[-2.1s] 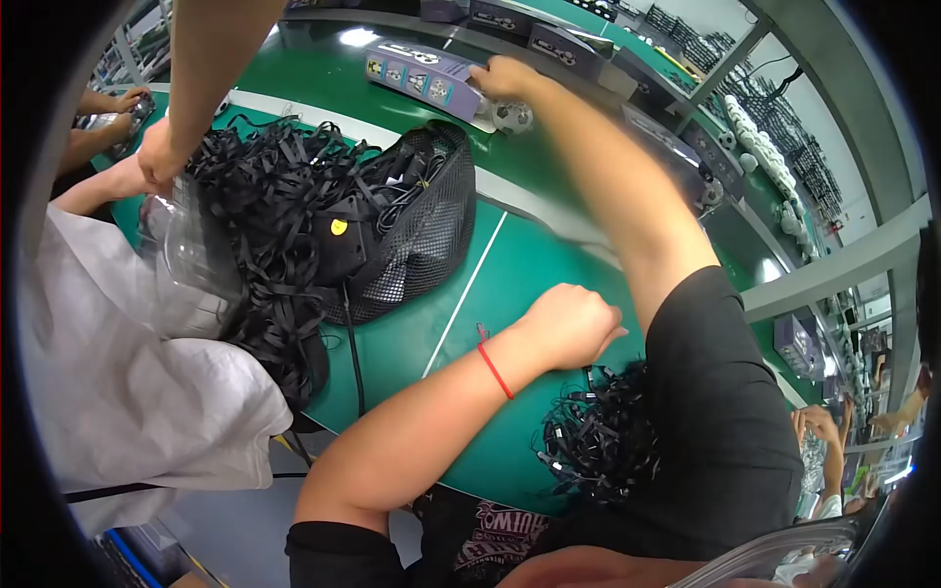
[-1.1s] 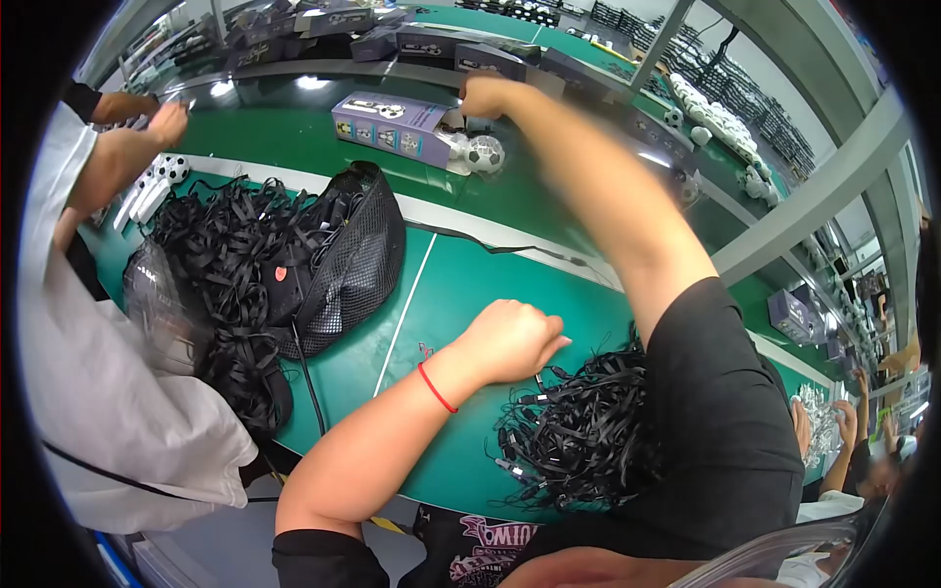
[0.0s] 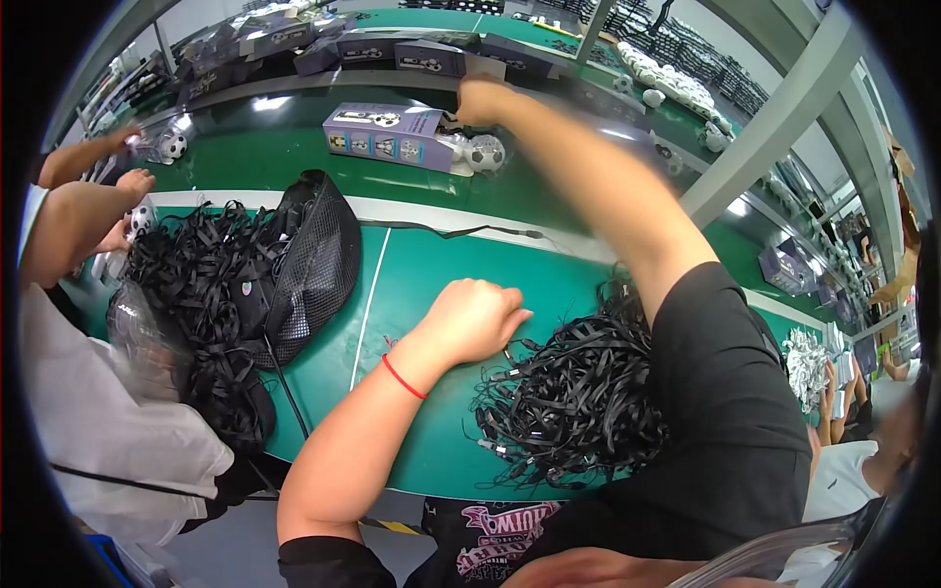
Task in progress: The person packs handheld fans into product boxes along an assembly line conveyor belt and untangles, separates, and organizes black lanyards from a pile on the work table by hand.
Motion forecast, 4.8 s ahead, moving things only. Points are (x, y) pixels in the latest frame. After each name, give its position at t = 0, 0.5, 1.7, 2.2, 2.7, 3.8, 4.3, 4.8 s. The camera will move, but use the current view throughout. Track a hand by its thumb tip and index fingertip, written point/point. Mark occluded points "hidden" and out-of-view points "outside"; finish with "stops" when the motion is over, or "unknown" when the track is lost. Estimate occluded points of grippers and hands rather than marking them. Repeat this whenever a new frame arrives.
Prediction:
purple fan box: (555, 108) (555, 108) (646, 188) (659, 204) (758, 261) stops
black lanyard: (448, 122) (475, 130) hidden hidden hidden hidden hidden hidden
black lanyard: hidden hidden hidden hidden hidden (577, 446) (737, 368) (785, 264)
left hand: (522, 316)/(501, 317) (524, 317)/(503, 318) (621, 249)/(610, 238) (625, 238)/(614, 231) (589, 248)/(597, 275) (558, 449)/(543, 456) (771, 316)/(753, 325) (775, 104)/(748, 120)
right hand: (464, 118)/(467, 112) (517, 130)/(512, 127) (647, 210)/(643, 227) (673, 208)/(674, 221) (731, 213)/(728, 208) (611, 433)/(611, 420) (723, 404)/(689, 400) (789, 306)/(768, 324)

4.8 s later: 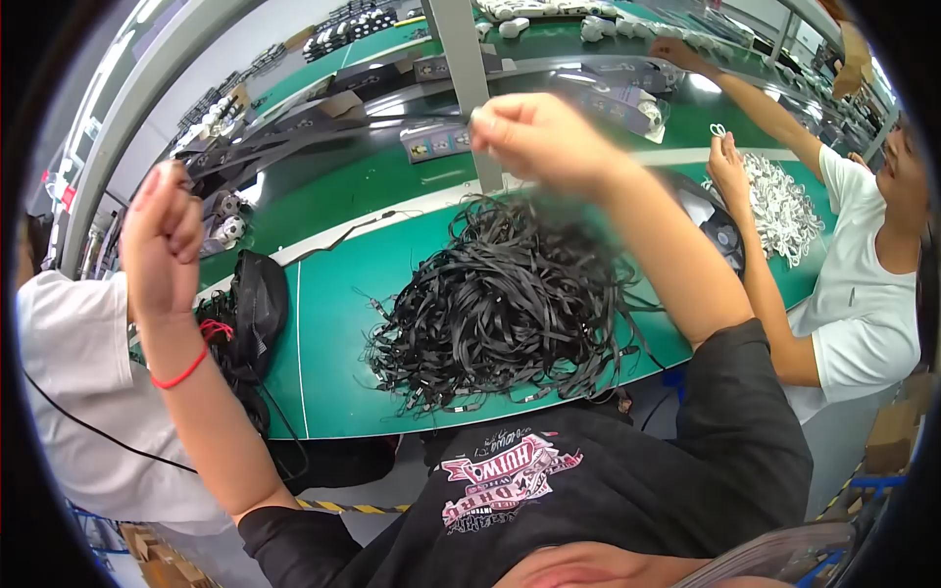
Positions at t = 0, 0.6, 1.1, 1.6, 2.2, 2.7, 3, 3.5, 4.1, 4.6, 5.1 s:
black lanyard: (316, 137) (415, 145) (422, 147) (417, 178) (355, 184) (272, 171) (270, 188) (284, 189) hidden hidden hidden
left hand: (174, 176)/(189, 172) (409, 116)/(404, 108) (428, 189)/(426, 191) (396, 176)/(395, 173) (345, 192)/(339, 194) (312, 246)/(310, 253) (315, 248)/(312, 257) (252, 206)/(257, 200) (316, 140)/(319, 138) (314, 142)/(319, 140) (289, 214)/(291, 210)
right hand: (472, 123)/(478, 154) (393, 61)/(379, 90) (426, 46)/(434, 74) (419, 108)/(421, 129) (354, 153)/(358, 164) (260, 157)/(264, 166) (264, 184)/(271, 184) (295, 180)/(295, 179) (324, 183)/(321, 179) (331, 172)/(331, 167) (328, 159)/(332, 157)

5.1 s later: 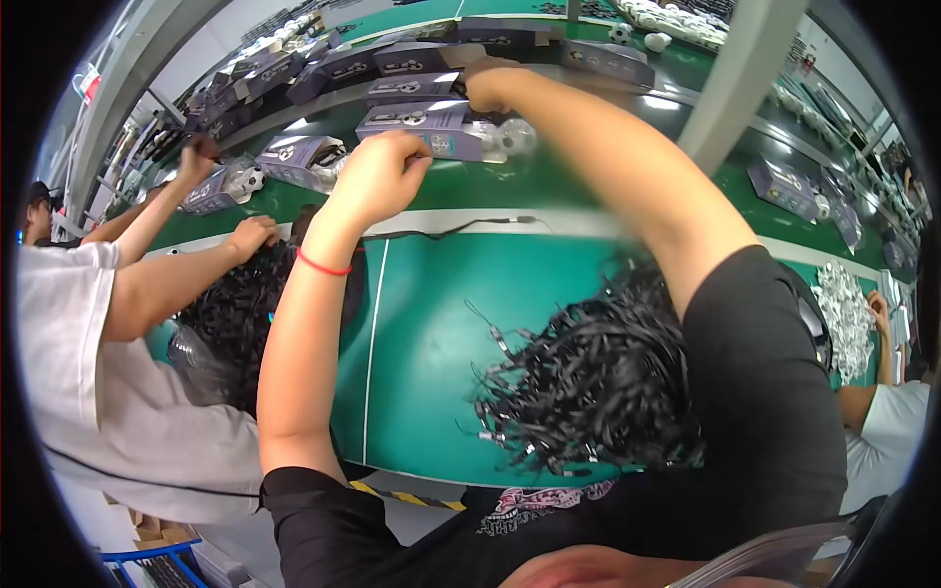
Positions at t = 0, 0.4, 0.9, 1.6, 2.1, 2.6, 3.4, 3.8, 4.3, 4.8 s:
black lanyard: hidden hidden (649, 231) (613, 351) (599, 295) (647, 231) (775, 222) (785, 267) hidden hidden
left hand: (425, 162)/(428, 157) (553, 324)/(551, 312) (632, 193)/(644, 188) (400, 147)/(451, 142) (610, 189)/(620, 208) (683, 194)/(693, 191) (738, 268)/(740, 257) (791, 277)/(783, 268) unknown
right hand: (486, 104)/(487, 103) (582, 199)/(598, 191) (637, 271)/(610, 274) (737, 272)/(719, 284) (626, 280)/(585, 244) (683, 168)/(653, 186) (794, 166)/(789, 204) (785, 226)/(784, 235) unknown

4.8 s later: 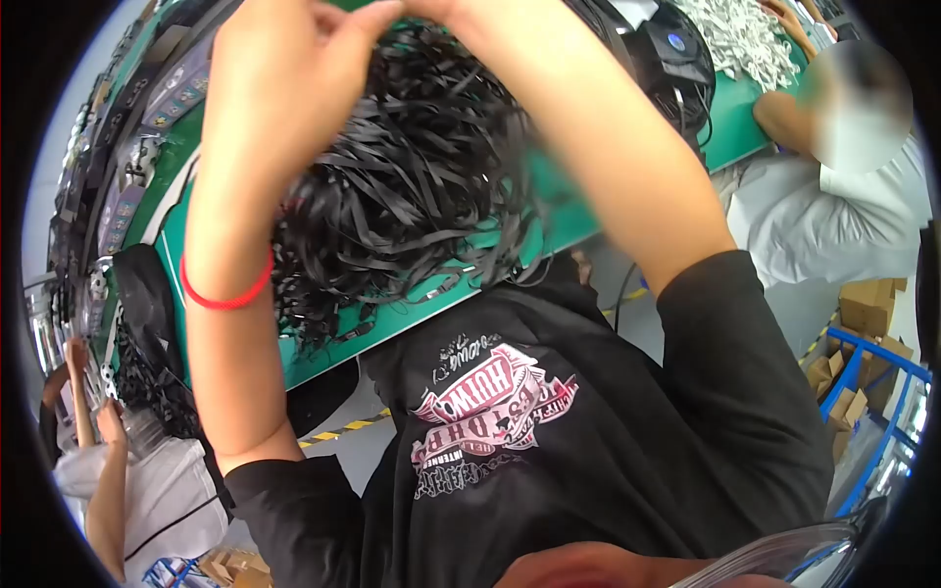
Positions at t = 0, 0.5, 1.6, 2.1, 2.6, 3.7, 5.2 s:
black lanyard: hidden hidden hidden (95, 104) hidden hidden (136, 276)

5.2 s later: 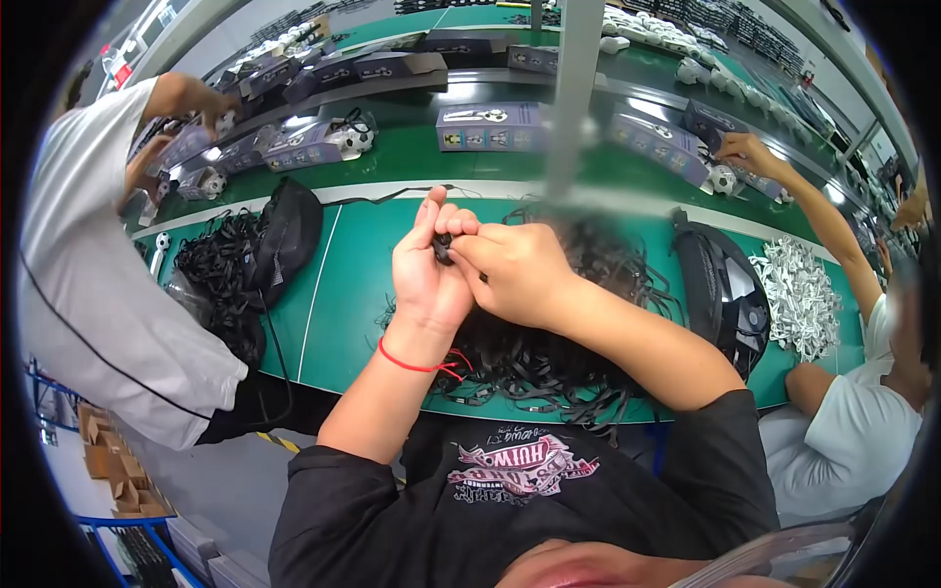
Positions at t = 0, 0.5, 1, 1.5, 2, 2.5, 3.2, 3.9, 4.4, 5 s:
black lanyard: (444, 248) (400, 274) hidden hidden hidden hidden hidden hidden hidden hidden
left hand: (423, 196)/(440, 200) (367, 212)/(390, 228) (318, 226)/(329, 234) (350, 179)/(366, 181) (315, 188)/(330, 195) (316, 193)/(330, 203) (313, 192)/(327, 207) (277, 194)/(289, 207) (260, 198)/(267, 211) (311, 88)/(310, 90)
right hand: (463, 262)/(459, 248) (433, 315)/(410, 286) (374, 326)/(363, 310) (669, 171)/(661, 205) (640, 187)/(630, 212) (600, 189)/(589, 200) (620, 188)/(614, 229) (551, 179)/(550, 219) (533, 194)/(533, 224) (495, 198)/(492, 227)

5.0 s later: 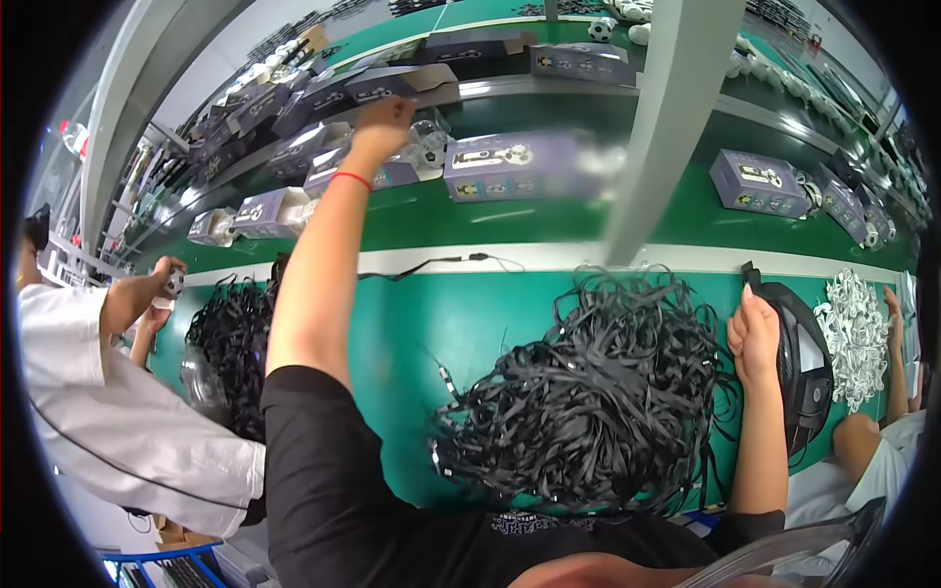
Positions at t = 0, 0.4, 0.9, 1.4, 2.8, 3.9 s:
black lanyard: hidden hidden (427, 143) (389, 146) hidden hidden
left hand: (415, 103)/(406, 106) (438, 96)/(439, 103) (431, 127)/(434, 122) (339, 146)/(346, 138) (313, 268)/(317, 266) (297, 329)/(300, 321)
right hand: (751, 289)/(750, 321) (724, 290)/(725, 321) (702, 286)/(703, 320) (654, 319)/(652, 375) (319, 116)/(338, 109) (182, 245)/(193, 234)

